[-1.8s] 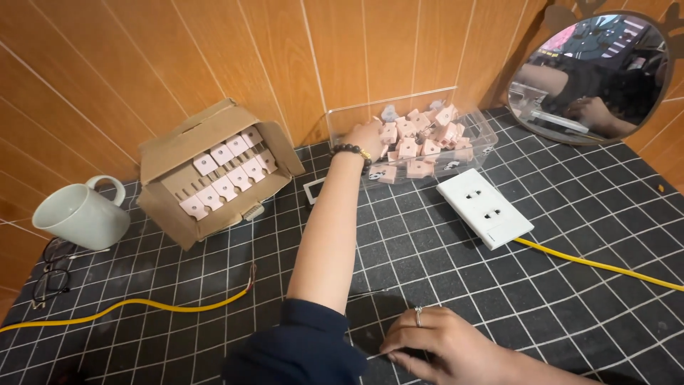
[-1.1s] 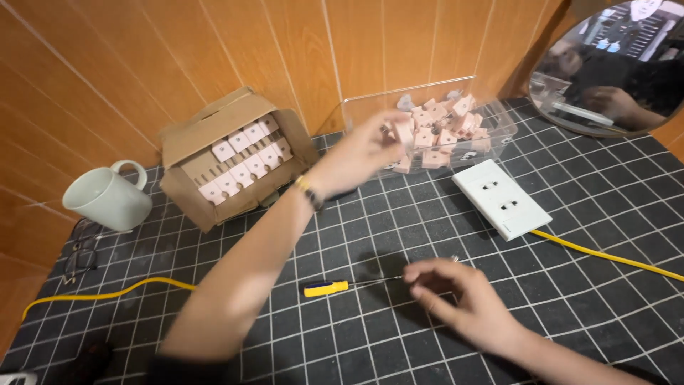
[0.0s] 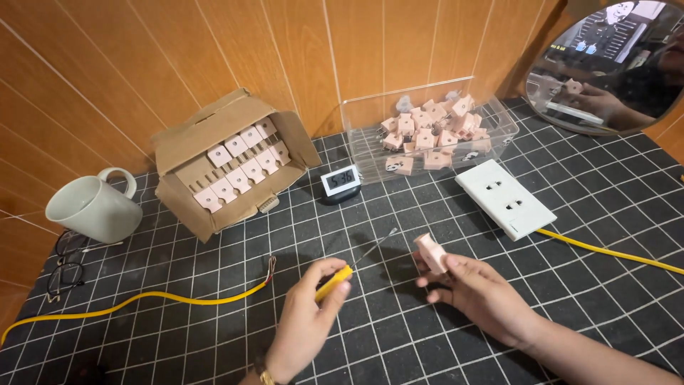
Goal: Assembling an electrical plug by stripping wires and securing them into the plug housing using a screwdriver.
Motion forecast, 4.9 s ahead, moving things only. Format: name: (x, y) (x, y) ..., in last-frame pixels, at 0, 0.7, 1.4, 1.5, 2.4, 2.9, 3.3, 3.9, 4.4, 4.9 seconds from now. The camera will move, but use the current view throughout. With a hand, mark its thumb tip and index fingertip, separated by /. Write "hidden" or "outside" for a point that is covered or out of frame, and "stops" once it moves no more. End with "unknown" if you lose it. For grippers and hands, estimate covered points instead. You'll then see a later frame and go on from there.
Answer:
yellow-handled screwdriver: (344, 274) (368, 294) (368, 291) (365, 291) (375, 312) (368, 296) (370, 301) (366, 293) (360, 291) (360, 296)
pink plug housing half: (429, 255) (428, 262) (435, 257) (432, 260) (432, 264) (432, 264) (442, 266) (435, 264) (430, 266) (427, 267)
pink plug housing half: (434, 252) (433, 260) (440, 256) (437, 258) (437, 262) (437, 263) (447, 265) (440, 263) (436, 265) (434, 266)
left hand: (346, 283)/(347, 265) (353, 302)/(367, 295) (369, 311)/(370, 277) (360, 306)/(363, 279) (377, 318)/(371, 300) (361, 297)/(378, 307) (349, 295)/(366, 297) (362, 300)/(362, 275) (353, 297)/(363, 280) (344, 292)/(361, 290)
right hand: (448, 263)/(418, 261) (447, 266)/(415, 255) (443, 277)/(427, 244) (445, 275)/(420, 248) (450, 275)/(419, 280) (439, 287)/(426, 245) (445, 288)/(434, 248) (440, 292)/(431, 248) (436, 289)/(425, 250) (434, 290)/(422, 254)

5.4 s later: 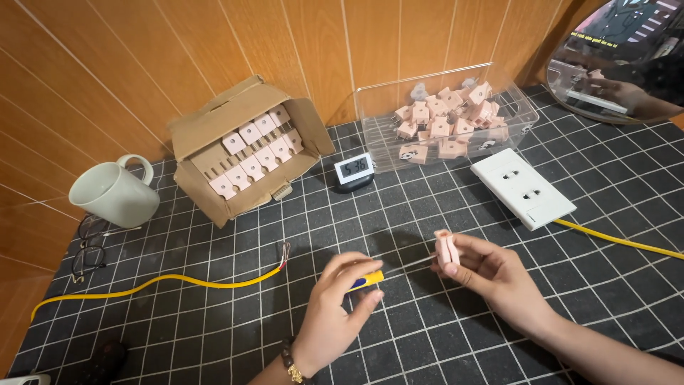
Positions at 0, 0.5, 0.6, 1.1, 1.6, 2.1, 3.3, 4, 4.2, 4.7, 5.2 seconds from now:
pink plug housing half: (444, 249) (440, 254) (439, 257) (441, 256) (440, 256) (437, 260) (452, 229) (456, 234) stops
pink plug housing half: (451, 248) (448, 253) (447, 256) (449, 255) (448, 255) (447, 258) (478, 232) (482, 206) (472, 212) (463, 229) (458, 230)
left hand: (379, 290)/(382, 266) (369, 281)/(376, 268) (355, 273)/(371, 276) (376, 287)/(376, 266) (368, 282)/(376, 267) (359, 273)/(372, 279) stops
right hand: (449, 273)/(439, 235) (446, 274)/(435, 242) (444, 278)/(432, 246) (443, 280)/(433, 244) (443, 279)/(435, 244) (441, 284)/(432, 248) (457, 252)/(458, 224) (476, 221)/(485, 187) (474, 218)/(464, 212) (462, 231)/(462, 219) (461, 245)/(452, 226)

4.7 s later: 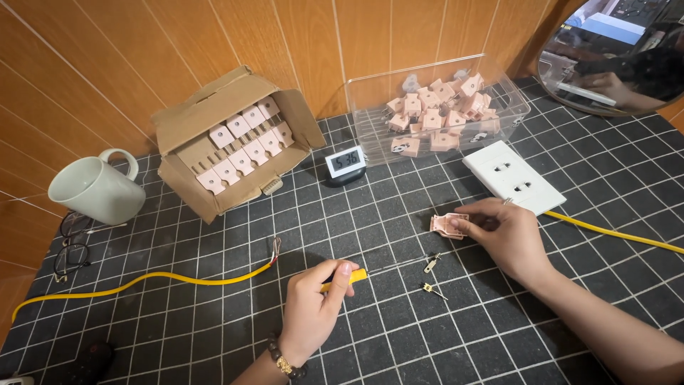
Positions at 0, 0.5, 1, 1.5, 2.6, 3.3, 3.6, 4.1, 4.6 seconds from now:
yellow-handled screwdriver: (360, 275) (359, 275) (359, 275) (356, 268) (374, 282) (375, 283) (373, 285) (373, 277) (372, 285)
metal plug pin: (432, 263) (432, 263) (432, 258) (440, 241) (443, 257) (445, 251) stops
left hand: (347, 268)/(360, 272) (345, 268)/(359, 272) (344, 268)/(358, 271) (355, 277)/(356, 261) (365, 288)/(376, 284) (369, 289)/(373, 269) (357, 284)/(371, 276) (367, 287)/(379, 267) (356, 277)/(373, 279)
right hand: (453, 224)/(454, 213) (453, 238)/(444, 219) (442, 260)/(435, 252) (448, 249)/(437, 245) (447, 261)/(437, 261) stops

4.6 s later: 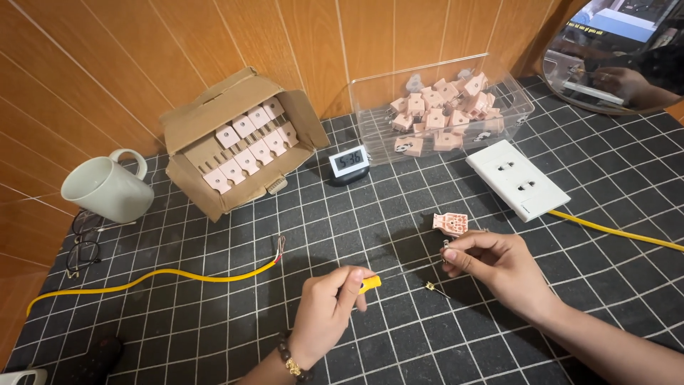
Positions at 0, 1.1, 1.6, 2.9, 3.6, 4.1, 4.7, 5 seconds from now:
yellow-handled screwdriver: (373, 282) (362, 276) (362, 276) (359, 266) (363, 270) (369, 278) (375, 282) (374, 273)
metal plug pin: (445, 249) (440, 263) (440, 263) (440, 263) (440, 263) (440, 263) (440, 263) hidden
metal plug pin: (434, 288) (434, 292) (444, 270) (441, 245) (453, 243) (447, 255) stops
left hand: (358, 275)/(374, 277) (344, 261)/(364, 273) (343, 262)/(363, 274) (360, 272)/(362, 261) (361, 280)/(361, 260) (365, 283)/(372, 272) (359, 283)/(377, 273) (365, 281)/(375, 267)
right hand: (447, 256)/(443, 258) (443, 311)/(445, 296) (447, 289)/(467, 295) (456, 258)/(438, 243) (462, 247)/(449, 239) (455, 258)/(440, 252) stops

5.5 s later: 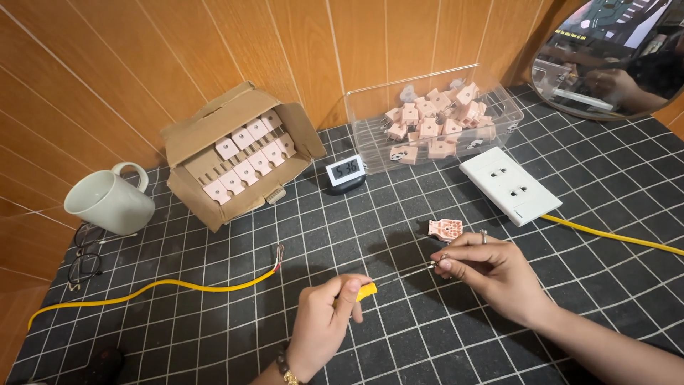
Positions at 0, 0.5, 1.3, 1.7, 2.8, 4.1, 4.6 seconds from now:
yellow-handled screwdriver: (369, 289) (368, 281) (367, 281) (355, 269) (349, 276) stops
metal plug pin: (437, 263) (438, 262) (437, 261) (437, 262) (437, 261) (432, 284) (430, 292)
yellow cable with stripped wires: (167, 281) (167, 281) (167, 281) (167, 281) (166, 282) (226, 293) (224, 293)
left hand: (355, 284)/(371, 282) (367, 290)/(372, 269) (367, 291)/(372, 272) (356, 276)/(353, 263) (238, 288)/(251, 291) (389, 306)/(393, 297) (382, 303)/(387, 296)
right hand: (443, 268)/(431, 258) (444, 266)/(432, 256) (443, 268)/(431, 258) (444, 263)/(434, 252) (444, 265)/(435, 256) (433, 282)/(428, 286) (432, 292)/(429, 295)

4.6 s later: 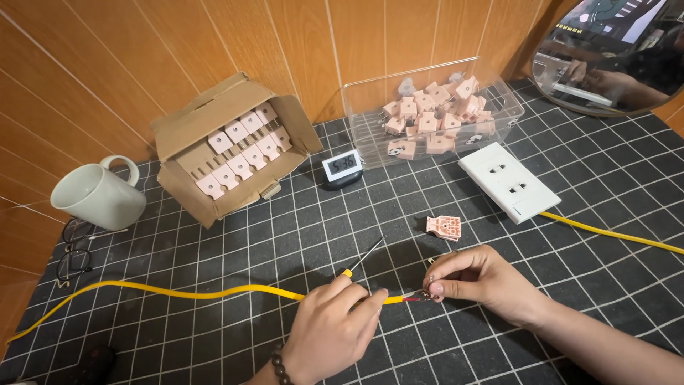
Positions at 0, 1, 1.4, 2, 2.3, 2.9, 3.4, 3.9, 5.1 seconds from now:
yellow-handled screwdriver: (347, 273) (347, 273) (347, 273) (343, 267) (351, 279) (363, 291) (372, 289) (368, 293) (326, 260)
metal plug pin: (427, 291) (426, 299) (434, 284) (434, 270) (432, 264) stops
yellow cable with stripped wires: (214, 295) (217, 299) (223, 323) (218, 321) (216, 317) (219, 315) (222, 311) (220, 314) (216, 317)
left hand: (379, 302)/(384, 295) (377, 304)/(381, 299) (395, 325)/(403, 314) (339, 281)/(345, 259) (353, 288)/(354, 273) (359, 292)/(361, 287) (365, 301)/(372, 294) (361, 300)/(361, 288) (330, 267)/(330, 253)
right hand: (429, 291)/(426, 294) (432, 303)/(427, 302) (437, 283)/(428, 287) (439, 265)/(429, 268) (439, 260)/(428, 263) (436, 264)/(428, 270) (435, 263)/(429, 265) stops

